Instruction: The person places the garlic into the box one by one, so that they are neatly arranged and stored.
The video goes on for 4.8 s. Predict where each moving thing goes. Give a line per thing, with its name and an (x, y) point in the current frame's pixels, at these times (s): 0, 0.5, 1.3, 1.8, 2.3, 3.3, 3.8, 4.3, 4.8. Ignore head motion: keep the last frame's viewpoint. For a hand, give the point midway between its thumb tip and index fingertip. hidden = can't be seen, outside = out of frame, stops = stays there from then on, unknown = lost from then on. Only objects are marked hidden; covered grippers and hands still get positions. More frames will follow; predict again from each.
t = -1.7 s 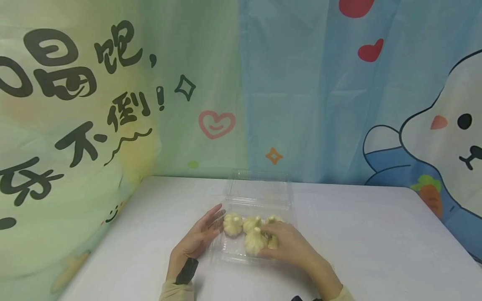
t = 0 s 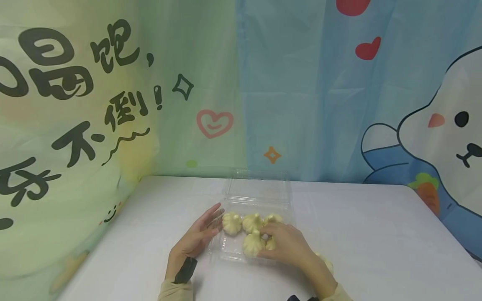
garlic bulb: (325, 264) (325, 264) (325, 264) (325, 264) (325, 264) (325, 264) (318, 272) (314, 257) (312, 251)
right hand: (263, 242) (263, 243) (262, 241) (264, 232) (288, 225) (317, 252) (320, 260) (318, 248) (316, 243)

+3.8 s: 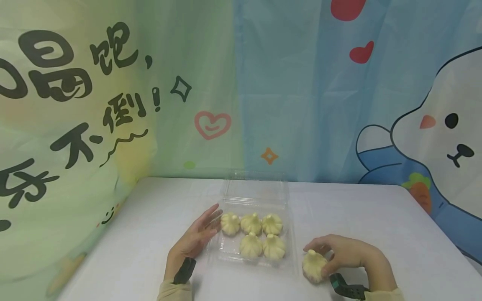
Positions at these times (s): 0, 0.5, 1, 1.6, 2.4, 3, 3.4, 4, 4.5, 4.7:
garlic bulb: (315, 266) (312, 252) (310, 247) (313, 237) (285, 219) (250, 222) (238, 230) (233, 233) (231, 238) (230, 240)
right hand: (317, 259) (315, 247) (313, 242) (316, 233) (290, 215) (259, 219) (247, 227) (241, 232) (239, 236) (239, 237)

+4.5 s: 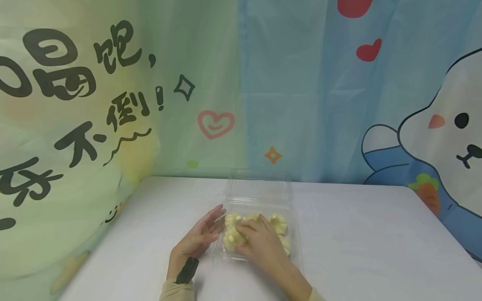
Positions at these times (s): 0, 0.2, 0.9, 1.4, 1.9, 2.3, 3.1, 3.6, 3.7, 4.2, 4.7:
right hand: (242, 237) (242, 238) (243, 238) (243, 237) (243, 236) (242, 237) (244, 238) (241, 235) (242, 233) (286, 199) (305, 193)

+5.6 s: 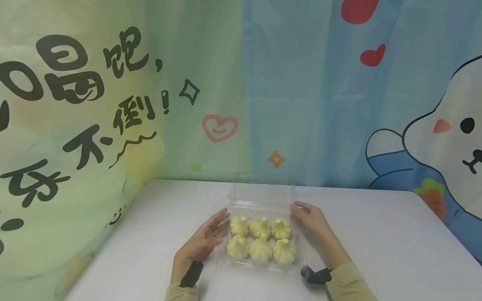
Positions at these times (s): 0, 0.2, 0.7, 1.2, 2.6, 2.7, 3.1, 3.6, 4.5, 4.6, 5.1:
garlic bulb: (261, 250) (261, 250) (261, 250) (261, 250) (261, 250) (261, 250) (261, 250) (261, 250) (259, 247) (258, 243) (258, 233)
garlic bulb: (238, 247) (238, 247) (238, 247) (238, 247) (238, 247) (238, 247) (238, 247) (238, 247) (236, 245) (237, 241) (238, 231)
clear plastic clamshell box: (261, 234) (261, 234) (261, 233) (262, 230) (260, 234) (260, 235) (259, 235) (259, 235) (258, 231) (257, 228) (258, 219)
left hand: (232, 222) (232, 222) (232, 222) (231, 222) (227, 213) (228, 214) (228, 222) (226, 228) (227, 231) (227, 229) (229, 221)
right hand: (298, 202) (299, 201) (299, 200) (299, 197) (296, 205) (296, 205) (300, 205) (300, 217) (302, 222) stops

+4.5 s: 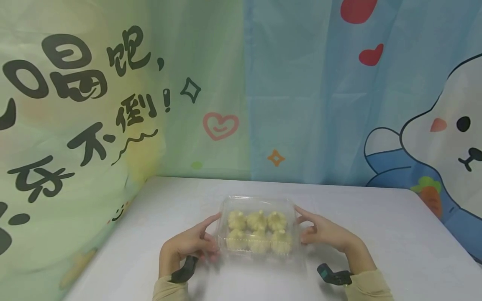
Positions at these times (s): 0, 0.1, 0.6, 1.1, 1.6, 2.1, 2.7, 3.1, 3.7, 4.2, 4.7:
garlic bulb: (258, 242) (258, 238) (258, 229) stops
garlic bulb: (236, 241) (237, 237) (238, 227) stops
clear plastic clamshell box: (258, 227) (257, 224) (258, 216) stops
left hand: (227, 227) (227, 225) (229, 218) (228, 219) (228, 219) (228, 219) (228, 218) (228, 217) (226, 218) (227, 215) (226, 210)

